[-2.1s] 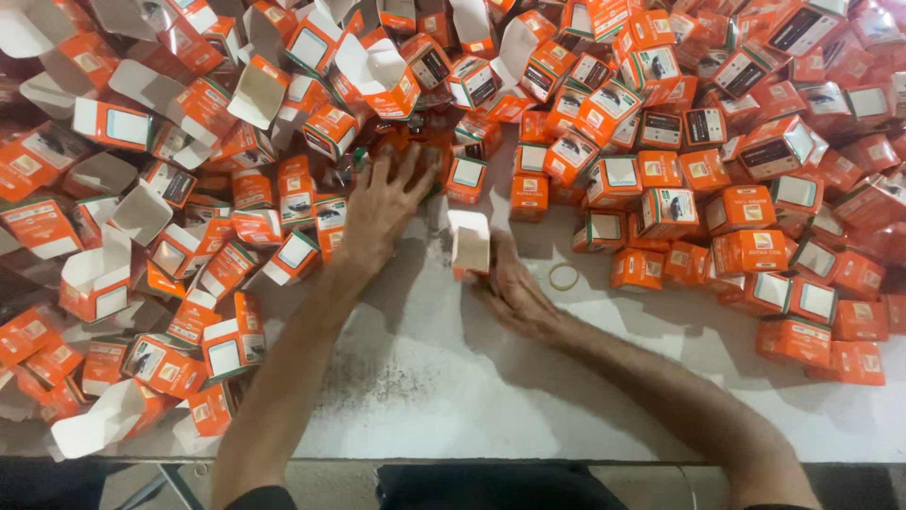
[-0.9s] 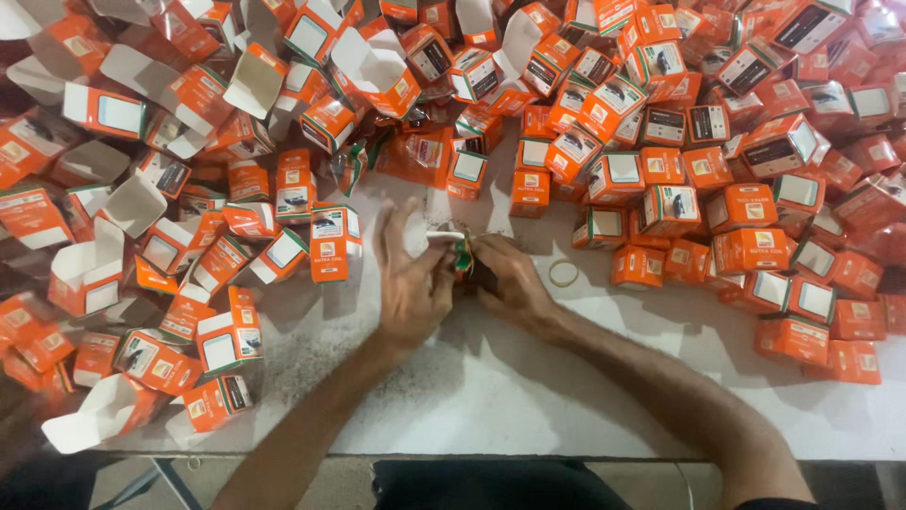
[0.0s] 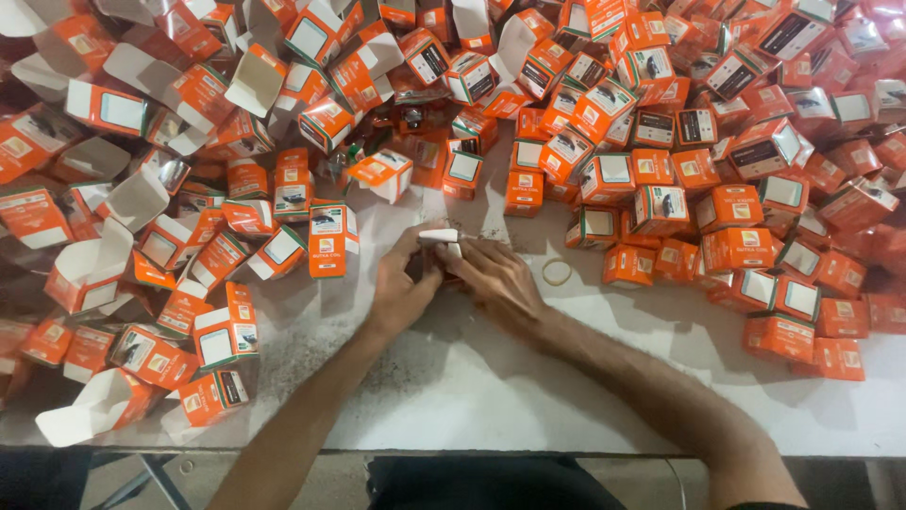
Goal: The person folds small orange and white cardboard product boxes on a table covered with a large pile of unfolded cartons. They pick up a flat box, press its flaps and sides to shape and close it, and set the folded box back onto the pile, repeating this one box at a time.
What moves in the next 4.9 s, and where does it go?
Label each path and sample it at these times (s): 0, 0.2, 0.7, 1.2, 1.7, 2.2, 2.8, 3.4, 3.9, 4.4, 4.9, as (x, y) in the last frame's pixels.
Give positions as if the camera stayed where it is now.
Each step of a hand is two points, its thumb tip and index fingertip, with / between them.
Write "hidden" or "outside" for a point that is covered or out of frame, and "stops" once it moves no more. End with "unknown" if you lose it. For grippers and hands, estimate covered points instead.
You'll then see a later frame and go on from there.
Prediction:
small orange and white carton: (440, 255) (441, 256) (450, 267) (452, 266) (472, 231) (578, 133) stops
small orange and white carton: (382, 173) (382, 173) (382, 173) (382, 173) (382, 173) (473, 230) (465, 244) (456, 261) (463, 250) (451, 250) (448, 251)
orange plastic product packet: (423, 156) (423, 156) (423, 156) (423, 156) (423, 156) (423, 156) (391, 215) (394, 230) (468, 250) (452, 254) (444, 259)
left hand: (437, 258)/(441, 227) (439, 260)/(446, 235) (438, 290)/(445, 250) (439, 278)/(439, 267) (403, 270)/(414, 233) (424, 203)/(437, 168) (393, 274)/(416, 215) (396, 257)/(397, 242) (466, 279)/(462, 250) (449, 252)/(439, 224) (429, 257)/(447, 238)
right hand: (463, 286)/(451, 243) (467, 286)/(459, 242) (463, 288)/(458, 252) (463, 287)/(472, 246) (480, 252)/(476, 219) (473, 265)/(472, 217) (458, 278)/(462, 232) (459, 289)/(466, 252) (466, 279)/(461, 238) (473, 281)/(469, 237) (462, 280)/(450, 244)

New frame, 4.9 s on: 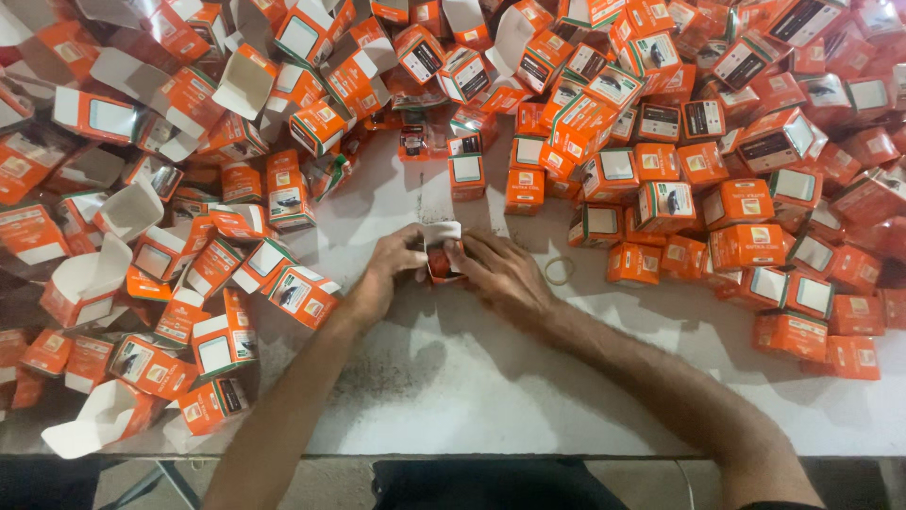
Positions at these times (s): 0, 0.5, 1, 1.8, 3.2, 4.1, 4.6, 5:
small orange and white carton: (444, 255) (449, 260) (455, 259) (512, 225) stops
small orange and white carton: (304, 296) (304, 296) (304, 296) (369, 300) (447, 267) (439, 259) stops
orange plastic product packet: (330, 171) (330, 171) (330, 171) (330, 171) (452, 278) (441, 267) stops
left hand: (428, 258)/(446, 237) (442, 273)/(453, 244) (441, 281)/(446, 270) (352, 314)/(360, 275) (432, 298)/(443, 269) (441, 258)/(440, 240) (431, 266)/(438, 244) (438, 256)/(437, 252)
right hand: (463, 280)/(449, 244) (467, 282)/(472, 250) (469, 282)/(473, 240) (433, 315)/(436, 250) (459, 291)/(450, 247) (460, 293)/(455, 247) (464, 279)/(450, 238) (459, 283)/(453, 236)

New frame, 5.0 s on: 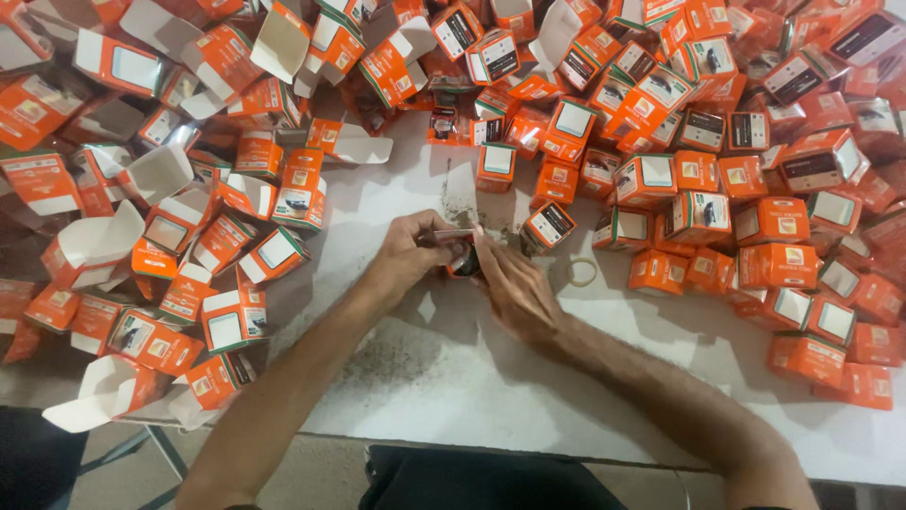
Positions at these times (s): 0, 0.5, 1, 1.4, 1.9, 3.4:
small orange and white carton: (548, 225) (548, 225) (548, 225) (552, 220) (599, 233) hidden
small orange and white carton: (457, 249) (469, 251) (474, 256) (492, 234) (559, 223) (508, 217)
small orange and white carton: (495, 166) (495, 166) (495, 166) (495, 166) (537, 162) (518, 113)
left hand: (459, 247)/(457, 244) (460, 265)/(470, 232) (462, 275)/(462, 262) (463, 266)/(461, 224) (577, 268)/(552, 147) (516, 222)/(505, 218)
right hand: (477, 277)/(478, 229) (482, 282)/(476, 250) (481, 282)/(495, 247) (508, 245)/(501, 205) (621, 297)/(687, 247) (508, 267)/(555, 215)

